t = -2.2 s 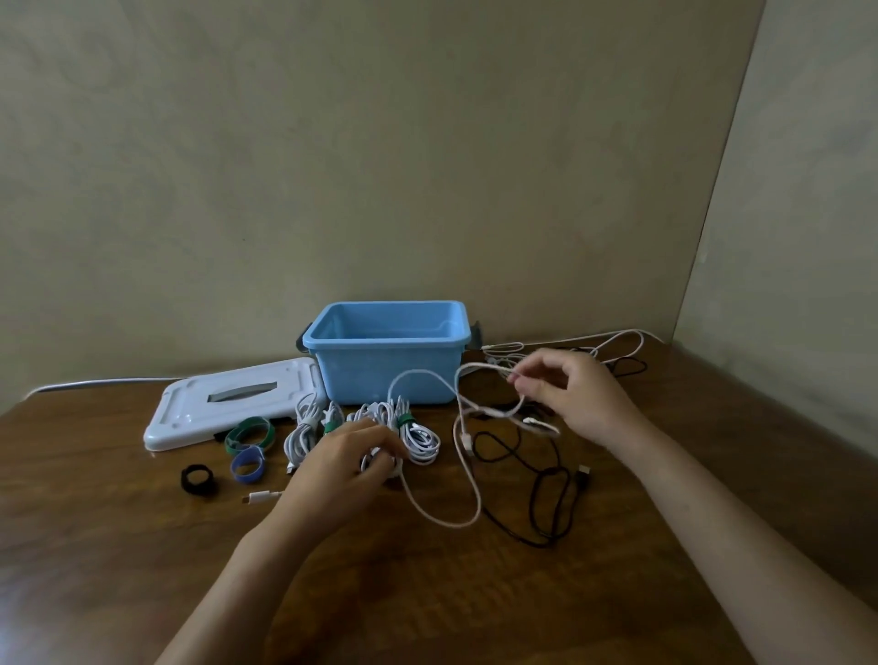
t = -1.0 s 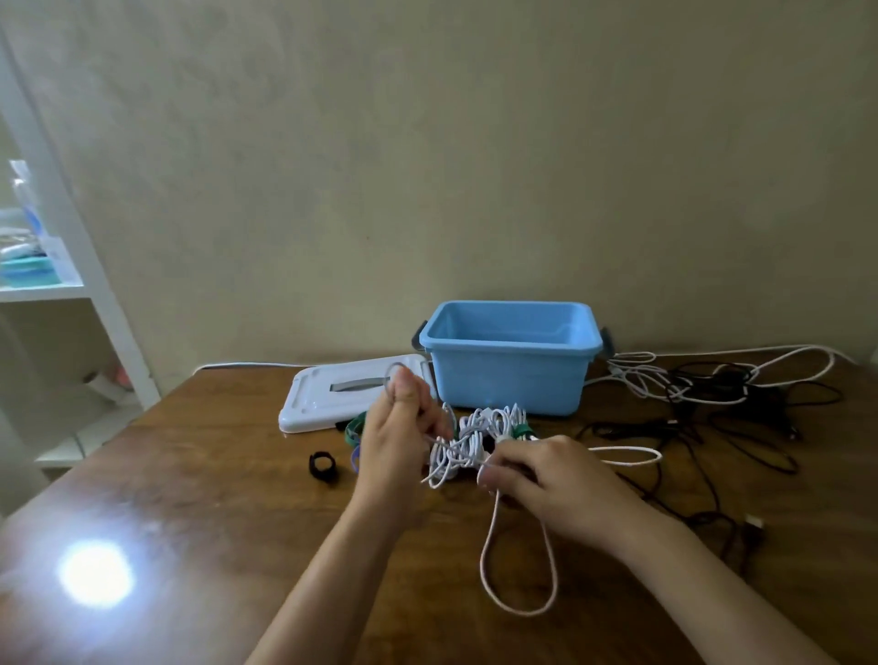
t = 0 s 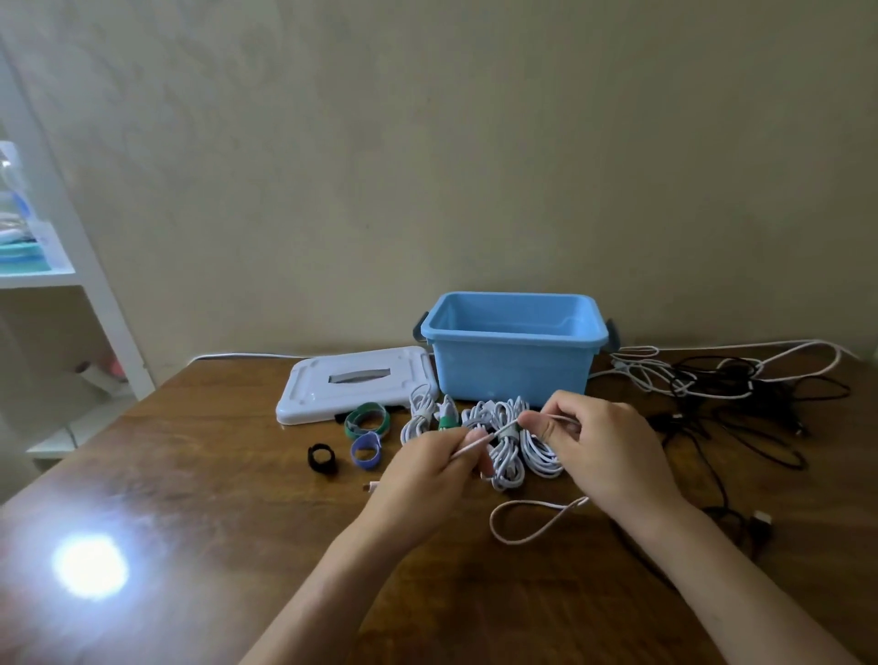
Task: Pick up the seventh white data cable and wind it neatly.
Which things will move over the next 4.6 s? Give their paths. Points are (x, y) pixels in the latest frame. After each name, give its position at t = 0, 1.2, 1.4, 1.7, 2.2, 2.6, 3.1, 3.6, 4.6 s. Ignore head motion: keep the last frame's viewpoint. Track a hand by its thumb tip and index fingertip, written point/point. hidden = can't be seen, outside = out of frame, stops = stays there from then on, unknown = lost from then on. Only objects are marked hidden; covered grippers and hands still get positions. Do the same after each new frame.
white data cable: (508, 428) (483, 508) (484, 499) (567, 479) (465, 481) (482, 458) (481, 423) (489, 418) (435, 397)
left hand: (484, 428)/(487, 474) (451, 394)/(461, 446) (412, 378)/(431, 430) (426, 379)/(456, 433) (445, 392)/(455, 452) (464, 411)/(472, 456) (460, 407)/(448, 462) (464, 408)/(459, 455) (444, 389)/(465, 426)
right hand: (520, 416)/(545, 435) (457, 460)/(460, 473) (474, 438)/(475, 461) (434, 483)/(450, 509) (479, 471)/(510, 478) (511, 437)/(527, 448) (507, 422)/(520, 441) (527, 402)/(523, 435) (424, 490)/(449, 544)

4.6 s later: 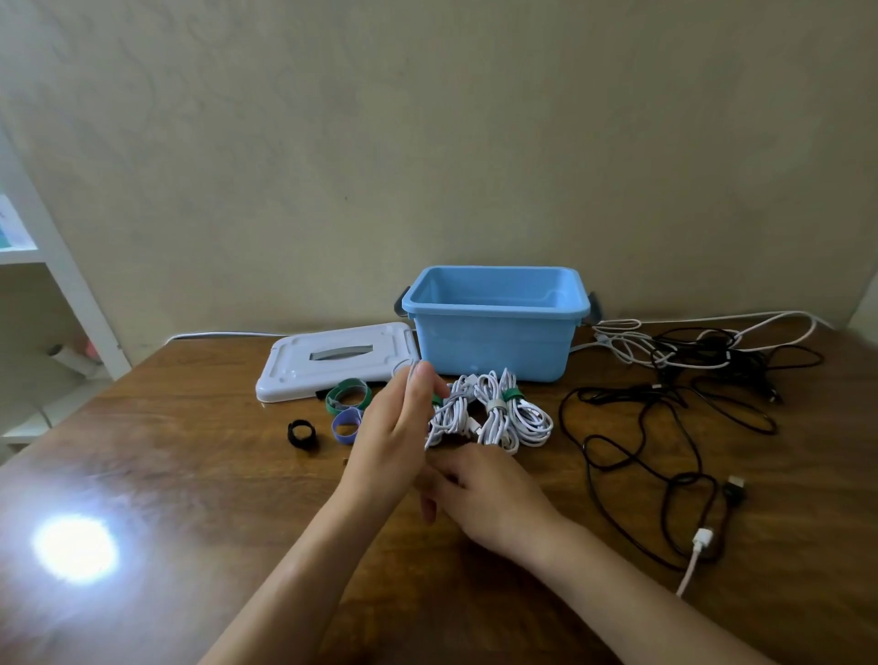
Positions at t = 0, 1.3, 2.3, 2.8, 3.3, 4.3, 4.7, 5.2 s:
white data cable: (412, 370) (459, 407) (429, 433) (410, 406) (438, 467) (457, 430) (453, 416) (305, 380)
left hand: (421, 362)/(443, 399) (442, 388)/(425, 438) (425, 372)/(433, 417) (402, 353)/(431, 394) (430, 373)/(452, 417) (476, 434)/(469, 436) (468, 420)/(473, 436) (311, 387)/(302, 415)
right hand: (402, 463)/(427, 514) (493, 382)/(504, 411) (435, 418)/(428, 444) (399, 466)/(428, 516) (461, 457)/(457, 459) (447, 418)/(455, 410) (460, 396)/(462, 393) (409, 381)/(397, 367)

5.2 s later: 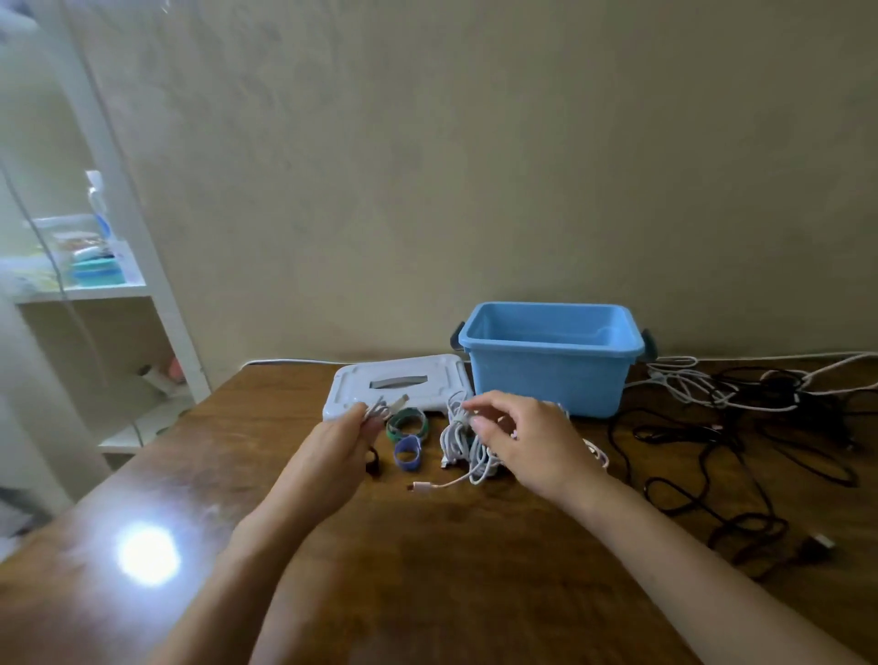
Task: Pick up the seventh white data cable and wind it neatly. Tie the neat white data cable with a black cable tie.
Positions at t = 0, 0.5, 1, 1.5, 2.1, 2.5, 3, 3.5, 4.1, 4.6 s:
white data cable: (379, 410) (304, 431) (311, 426) (314, 436) (303, 429) (310, 429) (335, 427) (516, 413) (534, 441) (522, 448)
rolled black cable tie: (372, 461) (355, 458) (336, 443) (346, 454) (326, 481) stops
flat black cable tie: (385, 421) (385, 421) (385, 421) (385, 421) (385, 421) (393, 416) (418, 385) (536, 419) (538, 442) (531, 438)
left hand: (383, 416)/(375, 442) (307, 433)/(305, 462) (318, 427)/(329, 443) (324, 439)/(319, 460) (322, 426)/(315, 445) (327, 426)/(327, 440) (361, 434)/(359, 433) (525, 413)/(528, 442) (543, 450)/(547, 461) (534, 444)/(537, 460)
right hand: (473, 415)/(461, 400) (363, 462)/(364, 448) (347, 439)/(347, 433) (372, 441)/(377, 445) (428, 397)/(419, 400) (415, 411)/(408, 409) (430, 386)/(428, 396) (539, 423)/(527, 436) (539, 439)/(544, 469) (534, 447)/(526, 456)

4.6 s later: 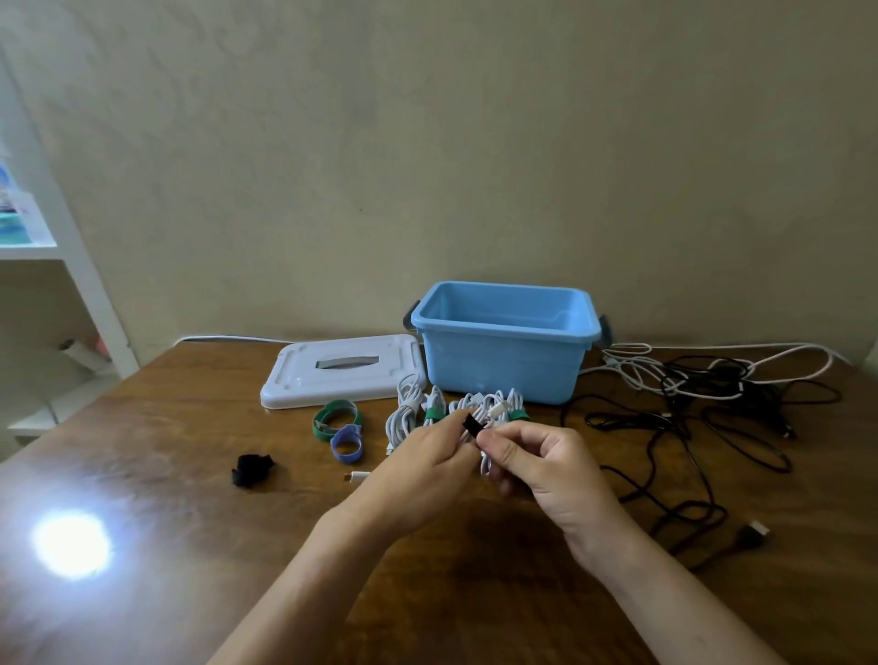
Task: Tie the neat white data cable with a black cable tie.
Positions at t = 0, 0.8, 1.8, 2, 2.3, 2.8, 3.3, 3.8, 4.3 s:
white data cable: (466, 436) (478, 447) (463, 421) (463, 421) (471, 441) (461, 407) (492, 439) (502, 476) (505, 471)
flat black cable tie: (473, 426) (485, 434) (504, 438) (522, 429) (520, 429) (472, 452) (482, 455) (493, 451) (505, 446)
left hand: (479, 431)/(482, 448) (493, 446)/(501, 446) (455, 388)/(484, 410) (458, 392)/(471, 438) (509, 421)/(493, 454) (461, 392)/(465, 432) (482, 419)/(505, 433) (504, 462)/(503, 501) (497, 467)/(492, 475)
right hand: (478, 435)/(469, 445) (482, 432)/(470, 445) (487, 436)/(488, 411) (490, 439)/(496, 427) (500, 431)/(513, 427) (465, 458)/(464, 445) (499, 451)/(481, 445) (500, 443)/(486, 437) (500, 441)/(505, 390)

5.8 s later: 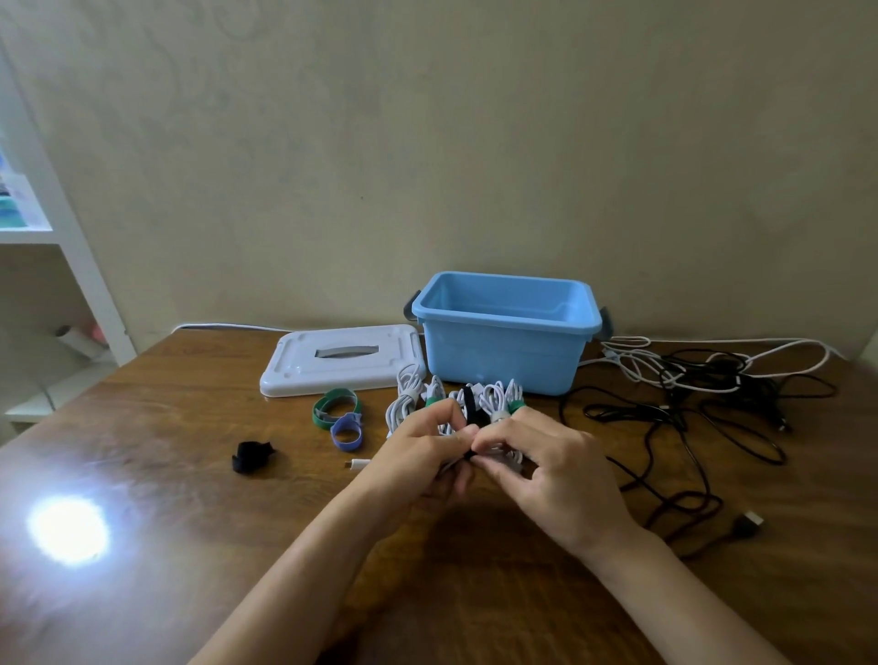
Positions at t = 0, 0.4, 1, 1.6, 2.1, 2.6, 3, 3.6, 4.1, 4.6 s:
white data cable: (480, 451) (483, 449) (485, 446) (486, 449) (489, 449) (492, 444) (496, 440) (498, 446) (491, 447) (487, 439)
flat black cable tie: (472, 417) (478, 415) (485, 421) (471, 432) (475, 438) (482, 438) (487, 443) (489, 448) (487, 449) (490, 436)
left hand: (474, 431)/(465, 445) (480, 426)/(476, 440) (483, 435)/(482, 438) (468, 434)/(471, 439) (471, 433)/(468, 440) (483, 432)/(482, 444) (487, 438)/(493, 433) (488, 423)/(481, 457) (490, 459)/(495, 450) (493, 434)/(485, 436)
right hand: (473, 460)/(474, 444) (479, 455)/(481, 442) (485, 454)/(486, 442) (474, 468)/(488, 436) (481, 457)/(483, 441) (484, 449)/(486, 440) (489, 439)/(494, 444) (497, 435)/(492, 446) (490, 442)/(494, 449) (491, 427)/(486, 424)

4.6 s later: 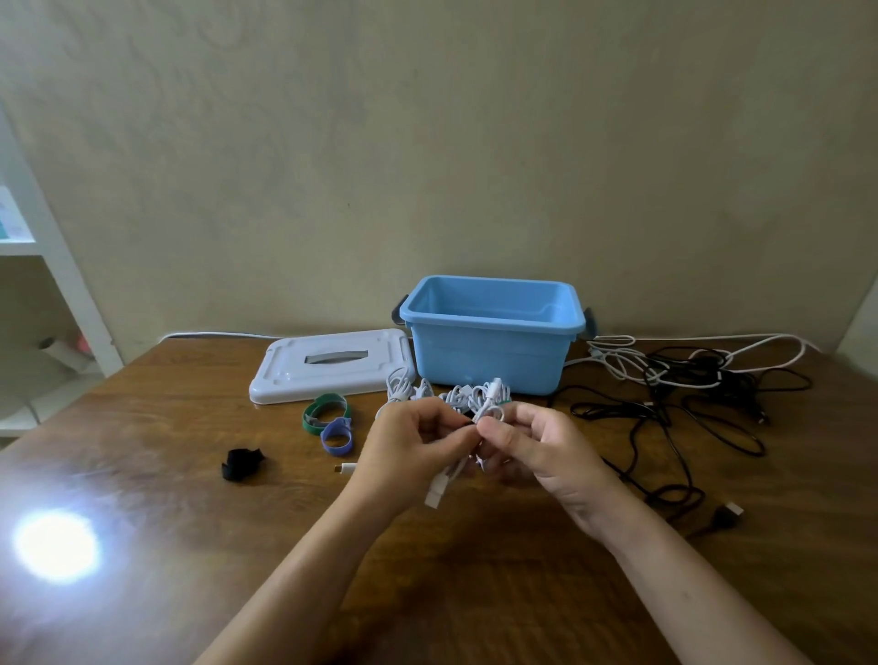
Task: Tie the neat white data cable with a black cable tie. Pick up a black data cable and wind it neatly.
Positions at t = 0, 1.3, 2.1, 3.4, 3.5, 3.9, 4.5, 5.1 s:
white data cable: (473, 439) (564, 409) (516, 424) (539, 436) (539, 436) (539, 436) hidden hidden
flat black cable tie: (477, 436) (562, 395) hidden hidden hidden hidden hidden hidden
black data cable: (649, 477) (649, 477) (649, 477) (693, 522) (704, 535) (800, 584) (522, 523) (449, 443)
left hand: (480, 433)/(472, 436) (459, 412)/(464, 403) (461, 422)/(470, 408) (492, 450)/(506, 428) (500, 458)/(515, 438) (527, 472)/(545, 451) (484, 426)/(500, 420) (420, 377)/(432, 345)
right hand: (477, 427)/(474, 424) (556, 393)/(550, 373) (512, 409)/(515, 412) (643, 522)/(643, 500) (656, 553)/(645, 507) (685, 442)/(679, 439) (454, 394)/(460, 385) (442, 383)/(439, 399)

